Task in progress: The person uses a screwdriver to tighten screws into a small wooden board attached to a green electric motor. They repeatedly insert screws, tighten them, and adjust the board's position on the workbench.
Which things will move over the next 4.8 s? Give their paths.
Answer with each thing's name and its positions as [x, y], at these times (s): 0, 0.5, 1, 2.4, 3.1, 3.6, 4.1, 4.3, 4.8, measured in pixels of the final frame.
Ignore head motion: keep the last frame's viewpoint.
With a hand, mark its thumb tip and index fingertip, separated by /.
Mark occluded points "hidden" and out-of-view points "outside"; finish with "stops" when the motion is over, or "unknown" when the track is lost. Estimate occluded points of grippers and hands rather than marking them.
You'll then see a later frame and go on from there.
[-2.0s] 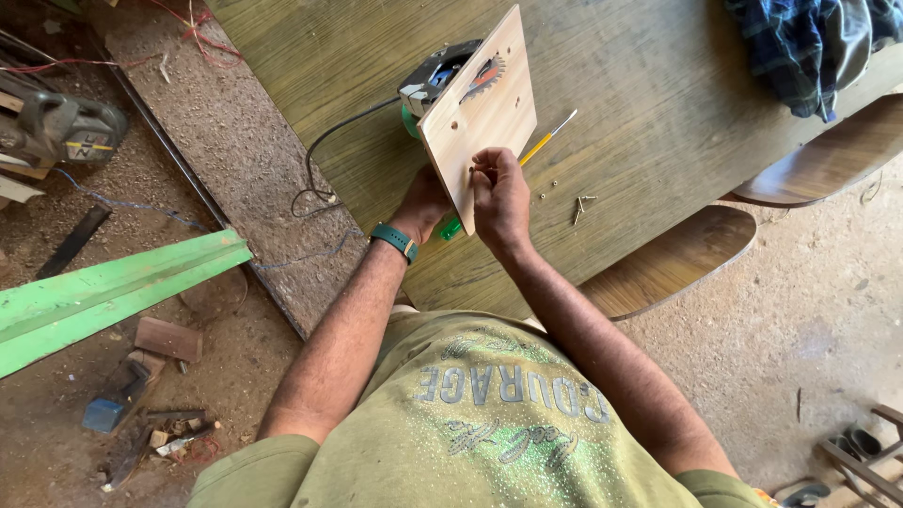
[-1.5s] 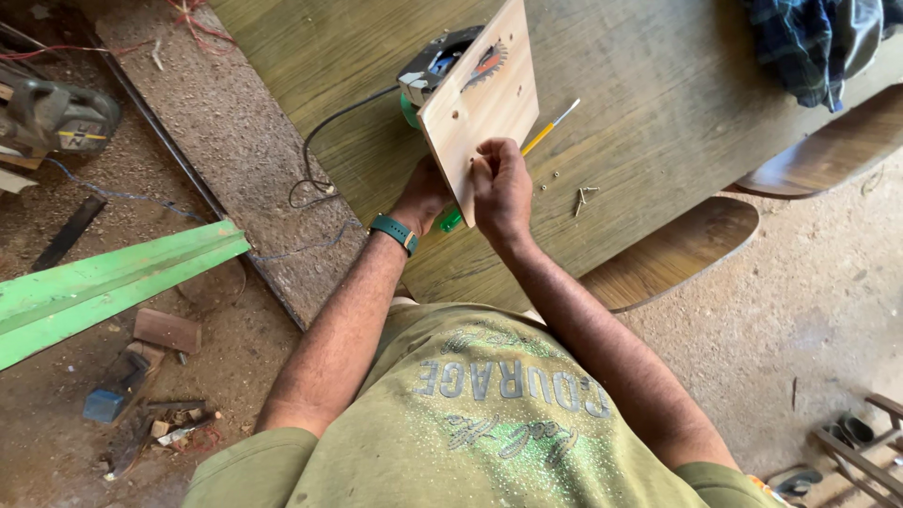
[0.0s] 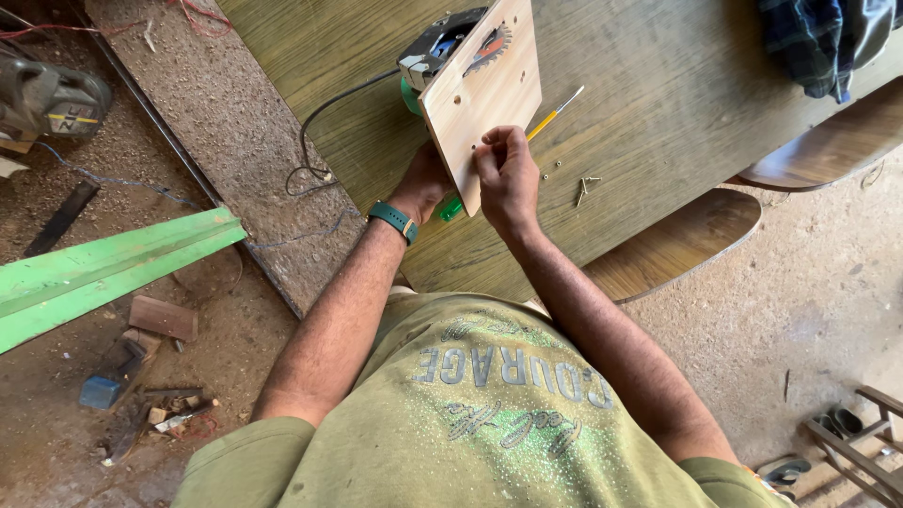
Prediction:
small wooden board with slot and holes: [484, 96] [484, 97] [483, 97] [492, 85] [531, 57] [625, 133] [564, 217] [547, 230] [487, 240]
left hand: [469, 165]/[471, 145] [465, 159]/[471, 146] [466, 158]/[470, 148] [458, 106]/[453, 108] [400, 83]/[410, 82] [406, 124]/[419, 134] [484, 198]/[484, 214] [485, 231]/[478, 238] [372, 251]/[377, 255]
right hand: [481, 150]/[487, 142] [481, 151]/[489, 142] [481, 153]/[488, 143] [493, 171]/[481, 184] [554, 131]/[531, 133] [629, 215]/[601, 212] [567, 305]/[544, 296] [545, 312]/[525, 315] [513, 325]/[505, 339]

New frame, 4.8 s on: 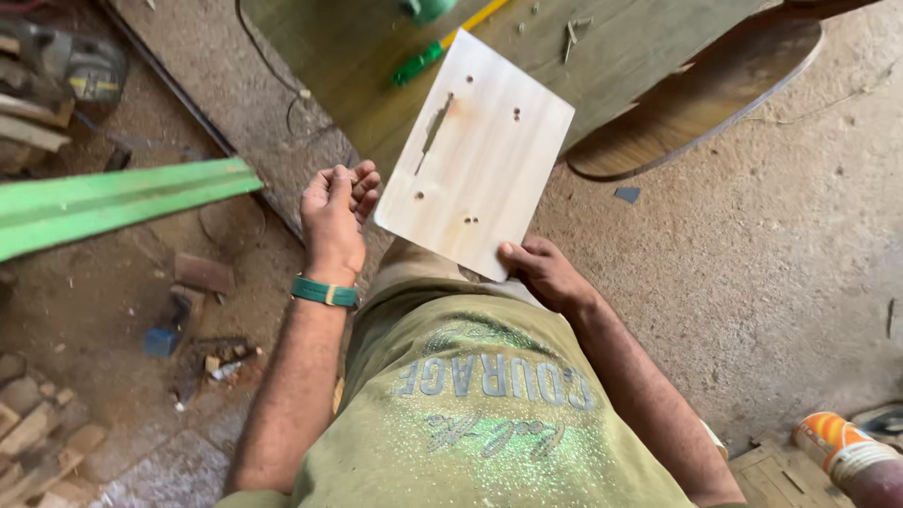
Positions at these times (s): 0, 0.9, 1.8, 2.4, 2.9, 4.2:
small wooden board with slot and holes: [476, 154] [459, 149] [560, 94] [571, 90] [580, 88] [565, 110]
left hand: [348, 166]/[354, 171] [434, 201]/[433, 210] [537, 136]/[513, 153] [563, 117]/[537, 132] [528, 108]/[556, 116] [524, 133]/[535, 127]
right hand: [507, 244]/[502, 262] [506, 247]/[495, 244] [551, 141]/[558, 129] [557, 130]/[549, 126] [566, 126]/[564, 116] [560, 147]/[557, 143]

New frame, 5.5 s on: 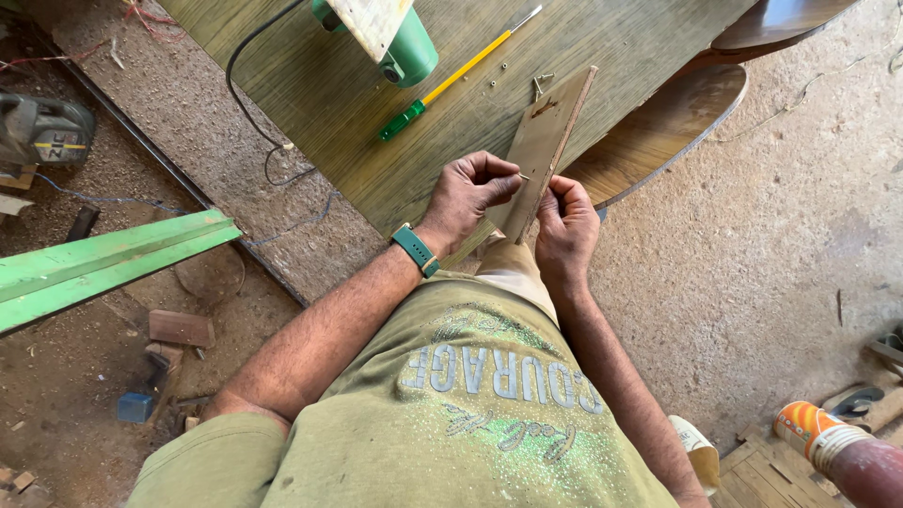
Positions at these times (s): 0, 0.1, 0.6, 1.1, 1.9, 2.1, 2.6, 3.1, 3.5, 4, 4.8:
small wooden board with slot and holes: [546, 152] [545, 152] [547, 154] [548, 155] [546, 156] [549, 158] [553, 163] [552, 163] [528, 161] stops
left hand: [514, 181]/[514, 172] [516, 183]/[514, 175] [515, 182]/[521, 171] [516, 186]/[524, 171] [515, 184]/[525, 173] [518, 186]/[529, 164] [525, 188]/[532, 166] [522, 186]/[524, 183] [507, 196]/[515, 183] stops

